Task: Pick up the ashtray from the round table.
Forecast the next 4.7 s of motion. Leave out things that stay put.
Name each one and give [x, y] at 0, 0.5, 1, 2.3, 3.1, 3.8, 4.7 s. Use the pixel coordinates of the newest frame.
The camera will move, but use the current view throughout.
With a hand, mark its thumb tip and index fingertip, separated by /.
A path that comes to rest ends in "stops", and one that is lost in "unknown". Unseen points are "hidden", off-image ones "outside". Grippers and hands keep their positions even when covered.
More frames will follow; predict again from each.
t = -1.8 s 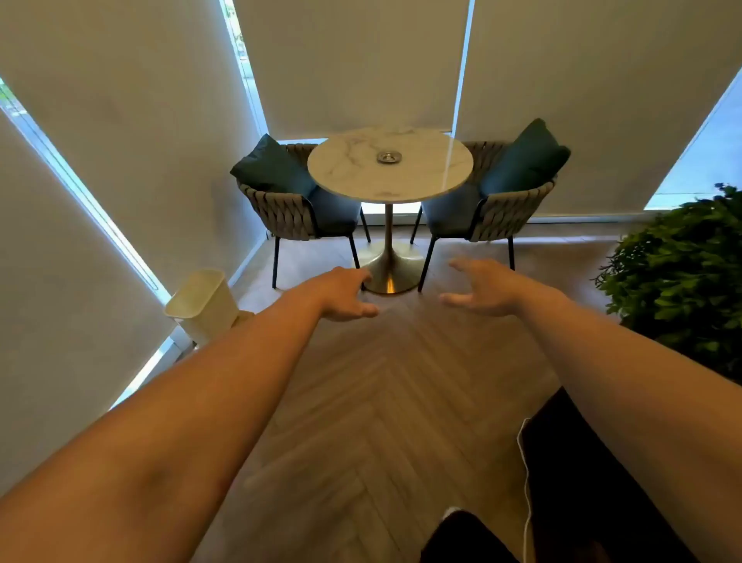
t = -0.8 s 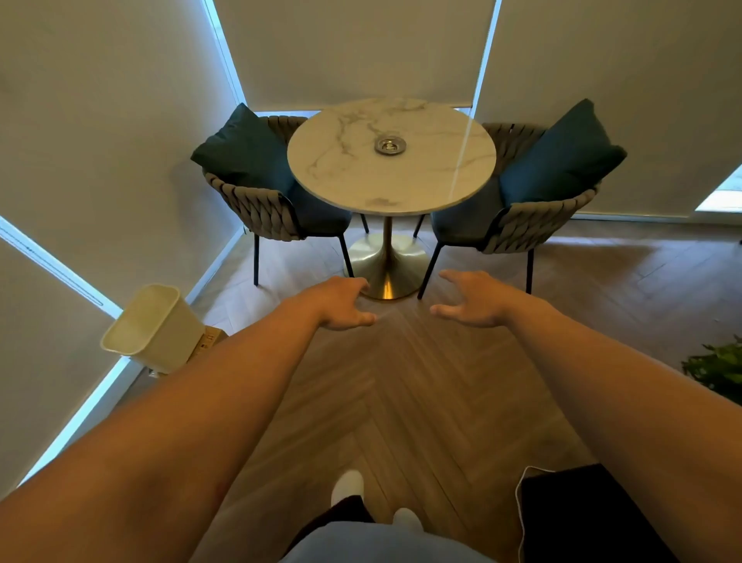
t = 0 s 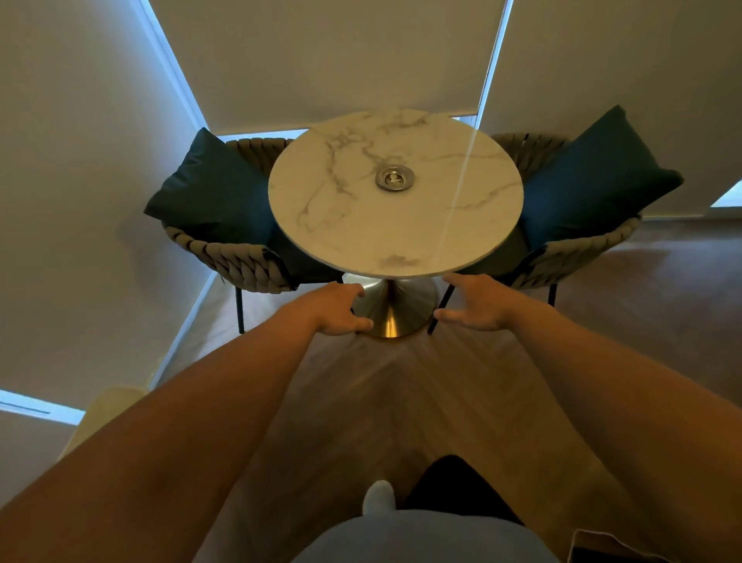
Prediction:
round metal ashtray: [394, 178] [394, 178] [394, 178] [394, 178] [396, 175] [395, 133] [372, 135]
left hand: [372, 321]/[365, 290] [382, 242]/[373, 224] [396, 199]/[383, 188] [388, 186]/[377, 162] [396, 184]/[383, 165] [393, 145]/[387, 119] [377, 153]/[357, 119]
right hand: [433, 312]/[442, 274] [428, 233]/[436, 209] [429, 193]/[433, 177] [398, 181]/[407, 160] [399, 188]/[407, 165] [400, 148]/[408, 123] [383, 155]/[377, 120]

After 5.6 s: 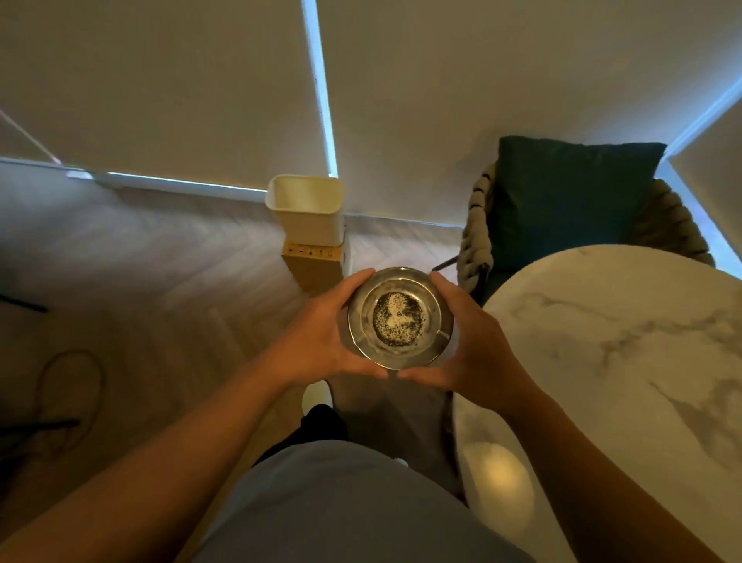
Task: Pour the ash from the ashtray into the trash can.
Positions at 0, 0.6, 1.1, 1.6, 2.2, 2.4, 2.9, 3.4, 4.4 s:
round metal ashtray: [399, 318] [225, 242] [212, 171] [249, 114] [258, 136] [268, 157] [300, 184] [310, 186] [304, 189]
left hand: [393, 373]/[380, 270] [232, 287]/[217, 214] [215, 209]/[209, 152] [246, 143]/[242, 99] [245, 155]/[256, 124] [254, 173]/[264, 144] [290, 197]/[295, 169] [288, 203]/[292, 169] [285, 210]/[286, 172]
right hand: [390, 357]/[410, 275] [221, 273]/[229, 200] [206, 201]/[216, 134] [244, 137]/[266, 97] [255, 135]/[280, 127] [291, 157]/[287, 148] [318, 187]/[317, 184] [323, 189]/[323, 186] [313, 200]/[311, 198]

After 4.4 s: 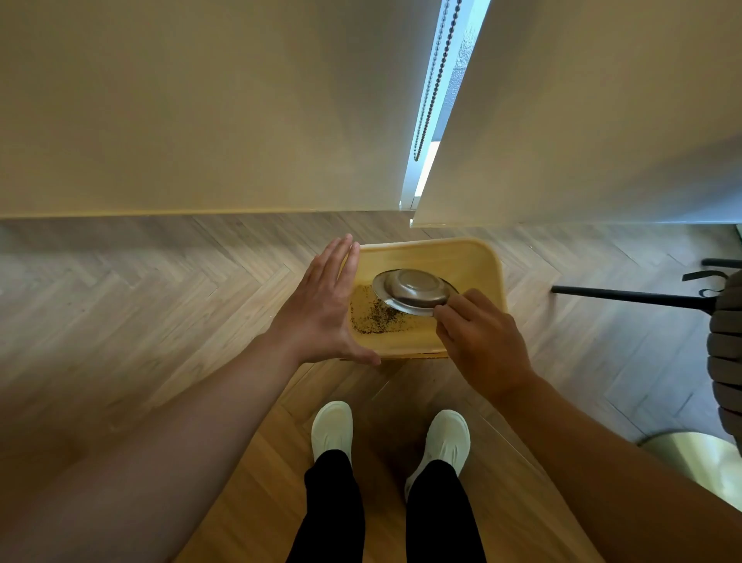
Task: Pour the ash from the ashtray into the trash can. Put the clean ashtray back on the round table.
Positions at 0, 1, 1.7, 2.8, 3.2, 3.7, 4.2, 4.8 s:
round metal ashtray: [415, 291] [433, 275] [424, 267] [419, 286] [427, 317] hidden hidden hidden
left hand: [385, 363]/[356, 243] [389, 351]/[360, 241] [409, 326]/[387, 226] [413, 345]/[377, 239] [422, 408]/[377, 250] unknown
right hand: [445, 320]/[445, 320] [472, 300]/[471, 296] [465, 282]/[466, 270] [426, 345]/[440, 246] [427, 405]/[464, 256] unknown

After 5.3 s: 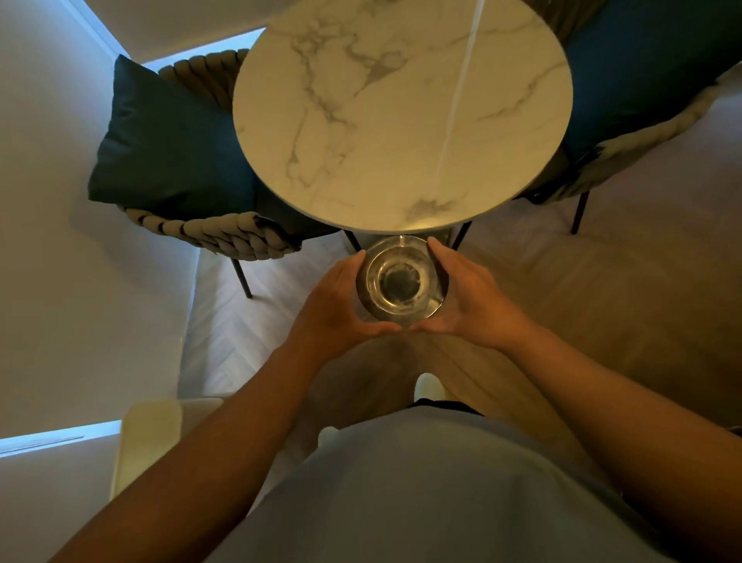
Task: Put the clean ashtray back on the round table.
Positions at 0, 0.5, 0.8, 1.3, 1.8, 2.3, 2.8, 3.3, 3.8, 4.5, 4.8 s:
round metal ashtray: [401, 280] [441, 206] [431, 142] [406, 68] [411, 45] [398, 73] stops
left hand: [403, 322]/[373, 258] [444, 248]/[411, 185] [433, 178]/[405, 121] [408, 99]/[382, 54] [426, 49]/outside [399, 93]/[378, 68] [398, 102]/[375, 66] stops
right hand: [405, 327]/[428, 235] [444, 236]/[458, 164] [435, 174]/[452, 107] [413, 101]/[425, 41] [415, 84]/[416, 45] [404, 95]/[412, 62] [404, 99]/[418, 59] [404, 98]/[416, 58] [405, 95]/[416, 57] [408, 94]/[415, 62] [408, 95]/[415, 54]

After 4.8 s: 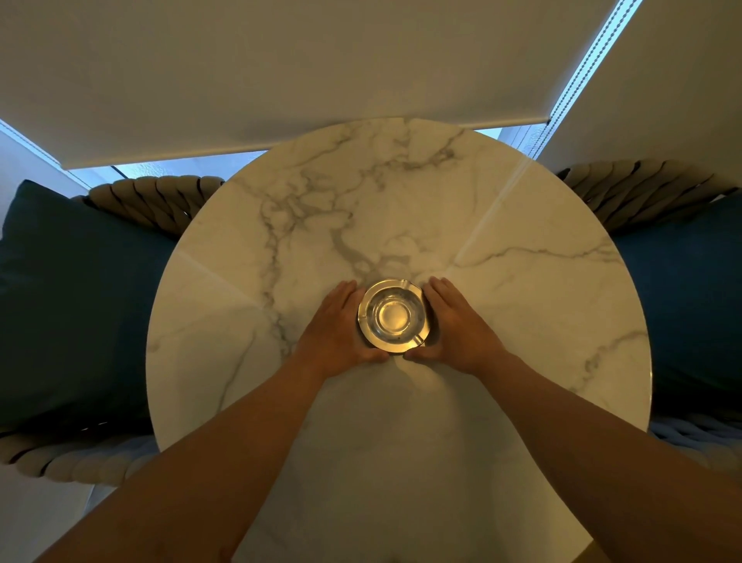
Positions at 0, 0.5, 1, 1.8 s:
right hand: [405, 356]/[426, 282] [400, 359]/[420, 281] [400, 357]/[413, 292] [400, 364]/[413, 297]

